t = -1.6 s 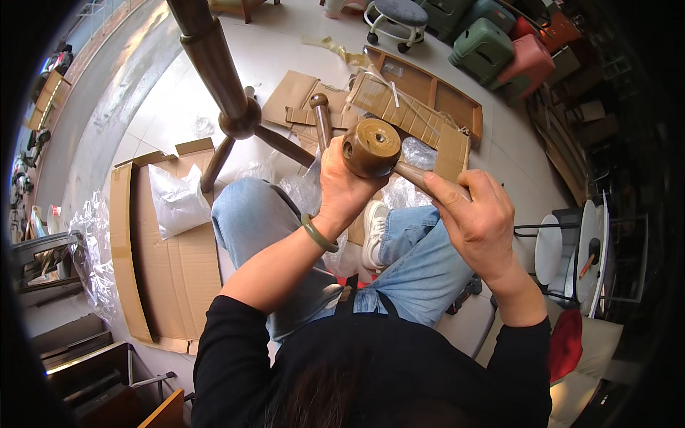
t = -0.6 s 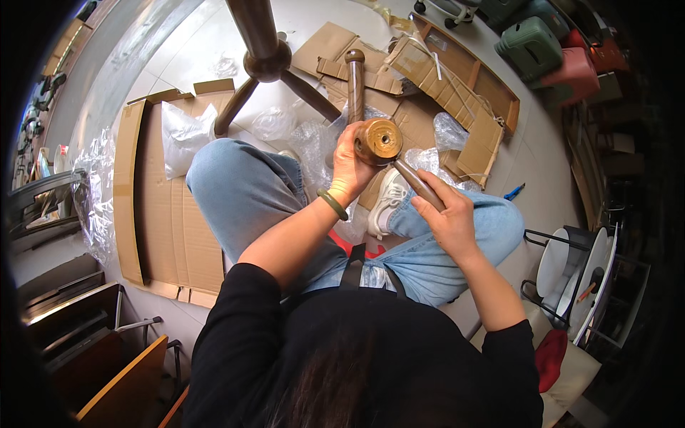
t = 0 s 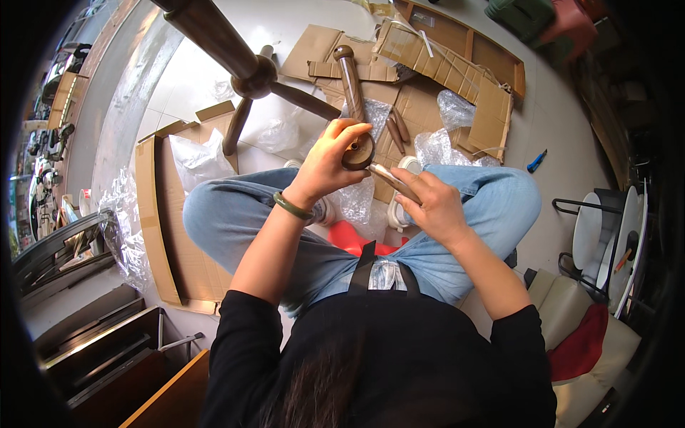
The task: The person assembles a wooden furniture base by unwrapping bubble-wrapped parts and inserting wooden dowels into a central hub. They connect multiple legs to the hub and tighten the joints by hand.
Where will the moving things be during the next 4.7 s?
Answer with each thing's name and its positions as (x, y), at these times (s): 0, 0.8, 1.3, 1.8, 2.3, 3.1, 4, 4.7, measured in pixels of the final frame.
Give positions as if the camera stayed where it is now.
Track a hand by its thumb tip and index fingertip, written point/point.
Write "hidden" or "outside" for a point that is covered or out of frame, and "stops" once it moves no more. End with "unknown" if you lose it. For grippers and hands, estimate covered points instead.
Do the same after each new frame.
left hand: (362, 172)/(368, 123) (353, 172)/(355, 131) (356, 170)/(356, 130) (362, 172)/(358, 130) (364, 172)/(359, 130) (367, 171)/(361, 130) (358, 171)/(354, 130) (360, 173)/(355, 134)
right hand: (401, 199)/(395, 171) (390, 199)/(400, 175) (397, 183)/(397, 182) (396, 182)/(397, 177) (398, 178)/(394, 181) (390, 194)/(397, 173) stops

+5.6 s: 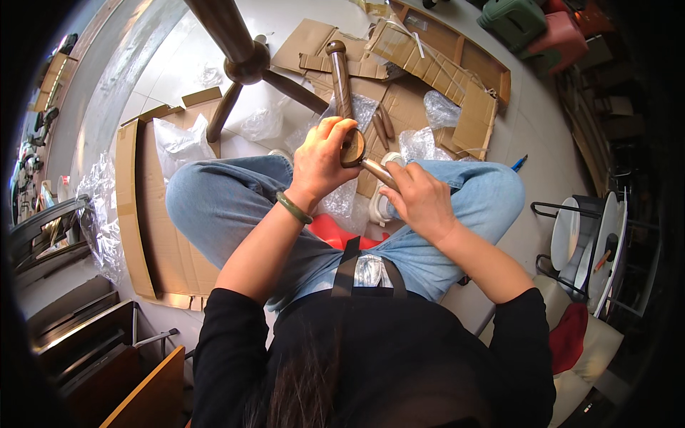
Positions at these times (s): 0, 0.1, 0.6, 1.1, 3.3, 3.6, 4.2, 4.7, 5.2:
wooden post with round hub: (351, 148) (350, 147) (353, 148) (360, 154) (348, 148) (347, 147) (346, 147) (344, 145) (332, 150)
tapered wooden dowel: (381, 174) (378, 174) (379, 174) (386, 179) (378, 176) (369, 166) (375, 171) stops
left hand: (354, 165)/(354, 125) (354, 164)/(354, 126) (356, 165)/(357, 125) (361, 168)/(361, 128) (351, 166)/(352, 125) (351, 164)/(347, 123) (351, 163)/(347, 122) (346, 162)/(343, 119) (344, 178)/(343, 170)
right hand: (385, 181)/(388, 173) (380, 188)/(388, 168) (379, 190)/(387, 166) (388, 193)/(391, 171) (381, 185)/(382, 179) (384, 186)/(384, 164) (373, 175)/(371, 171) (373, 177)/(375, 175) (371, 191)/(385, 174)

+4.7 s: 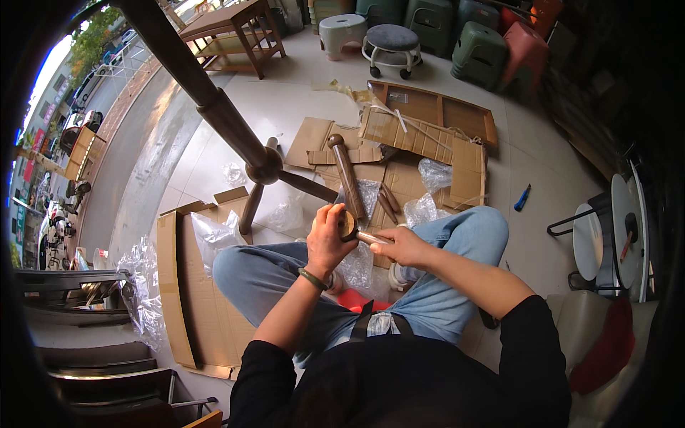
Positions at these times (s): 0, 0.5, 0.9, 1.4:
wooden post with round hub: (347, 225) (337, 230) (332, 230) (332, 231)
left hand: (352, 238)/(341, 205) (351, 251)/(351, 246) (353, 226)/(362, 229) (356, 240)/(364, 241)
right hand: (373, 246)/(376, 245) (374, 258)/(385, 242) (375, 262)/(378, 239) (367, 266)/(374, 246)

